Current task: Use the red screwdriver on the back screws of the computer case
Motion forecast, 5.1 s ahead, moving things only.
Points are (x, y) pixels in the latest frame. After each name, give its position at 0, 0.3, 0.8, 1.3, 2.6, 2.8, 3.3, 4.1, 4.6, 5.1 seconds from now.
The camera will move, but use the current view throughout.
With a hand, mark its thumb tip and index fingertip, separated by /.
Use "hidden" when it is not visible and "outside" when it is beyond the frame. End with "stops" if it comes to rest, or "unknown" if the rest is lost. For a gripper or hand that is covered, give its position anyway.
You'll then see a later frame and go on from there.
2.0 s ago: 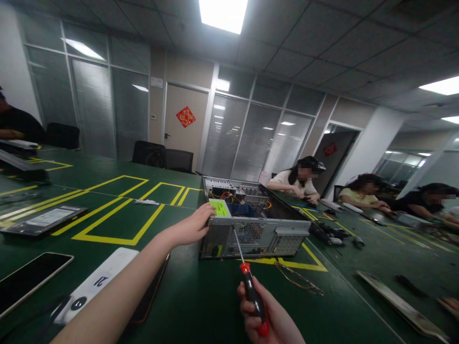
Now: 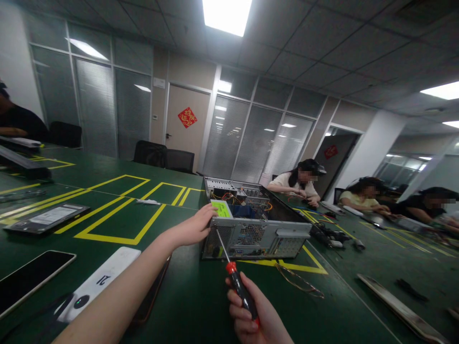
right hand: (241, 272)/(234, 287) (230, 269)/(219, 286) (233, 269)/(227, 289) (229, 273)/(224, 292) (230, 270)/(217, 283) (229, 271)/(225, 291) (229, 271)/(226, 294) (231, 270)/(219, 281) (230, 274)/(227, 292) (235, 269)/(227, 282)

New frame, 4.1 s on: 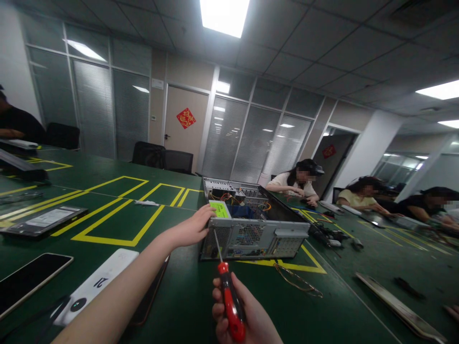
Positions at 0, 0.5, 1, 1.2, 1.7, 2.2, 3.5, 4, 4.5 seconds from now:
red and black screwdriver: (227, 284) (228, 284) (231, 283) (241, 282) (240, 283) (238, 282) (244, 279) (250, 280) (233, 285)
right hand: (229, 270)/(217, 281) (228, 274)/(226, 292) (234, 270)/(225, 282) (243, 272)/(234, 279) (243, 273)/(234, 279) (240, 267)/(231, 276) (260, 310)/(240, 272) (257, 291)/(240, 277) (239, 293)/(223, 286)

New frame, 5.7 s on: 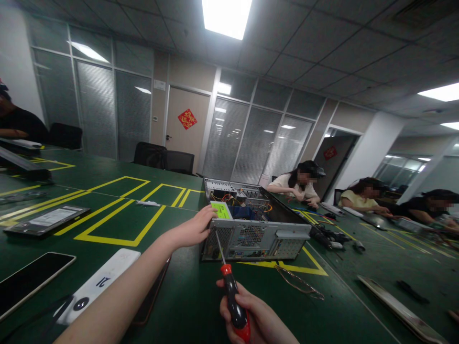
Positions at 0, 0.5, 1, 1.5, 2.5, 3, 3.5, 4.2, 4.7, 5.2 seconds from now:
red and black screwdriver: (230, 284) (224, 283) (230, 283) (233, 279) (236, 280) (227, 285) (234, 282) (226, 283) (232, 285) (240, 287)
right hand: (236, 292)/(219, 283) (243, 328)/(219, 286) (239, 301)/(221, 293) (253, 308)/(226, 281) (251, 296)/(233, 297) (241, 297)/(221, 289) (243, 293)/(227, 291) (244, 318)/(222, 281) (245, 319)/(226, 293) (244, 292)/(232, 296)

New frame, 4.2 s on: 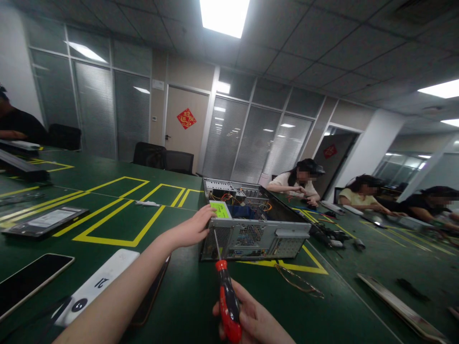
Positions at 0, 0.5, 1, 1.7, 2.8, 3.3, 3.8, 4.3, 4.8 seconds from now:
red and black screwdriver: (225, 283) (231, 284) (239, 287) (239, 284) (251, 284) (249, 285) (250, 285) stops
right hand: (244, 317)/(221, 280) (244, 318)/(225, 292) (243, 291)/(231, 296) (249, 292)/(229, 285) (254, 274)/(242, 281) (251, 275)/(241, 283) (252, 275)/(243, 284) stops

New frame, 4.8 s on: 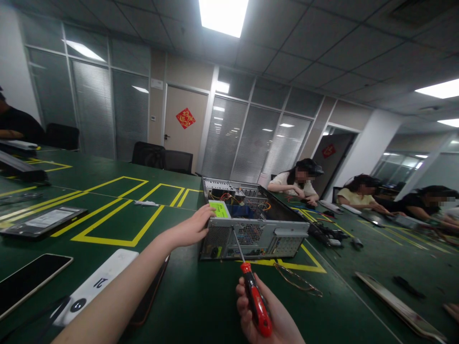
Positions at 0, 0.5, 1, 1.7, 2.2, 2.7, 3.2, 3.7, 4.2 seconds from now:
red and black screwdriver: (251, 283) (250, 284) (251, 283) (231, 285) (231, 283) stops
right hand: (252, 272)/(244, 281) (250, 272)/(241, 282) (253, 272)/(246, 285) (235, 273)/(225, 288) (235, 271)/(225, 286) (234, 272)/(229, 292) (237, 264)/(228, 277) (238, 267)/(226, 279) (236, 268)/(224, 279)

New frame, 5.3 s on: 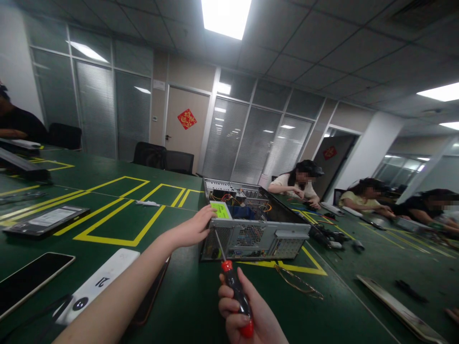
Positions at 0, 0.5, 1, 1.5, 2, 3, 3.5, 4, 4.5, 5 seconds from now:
red and black screwdriver: (232, 281) (230, 282) (231, 282) (231, 282) (233, 282) (242, 280) (258, 278) (249, 280) stops
right hand: (237, 267)/(228, 280) (233, 269)/(222, 279) (233, 269)/(223, 280) (233, 269)/(225, 281) (235, 268)/(226, 280) (242, 267)/(227, 272) (266, 274)/(247, 270) (269, 313)/(246, 271) (263, 290)/(246, 281) (266, 292)/(247, 289)

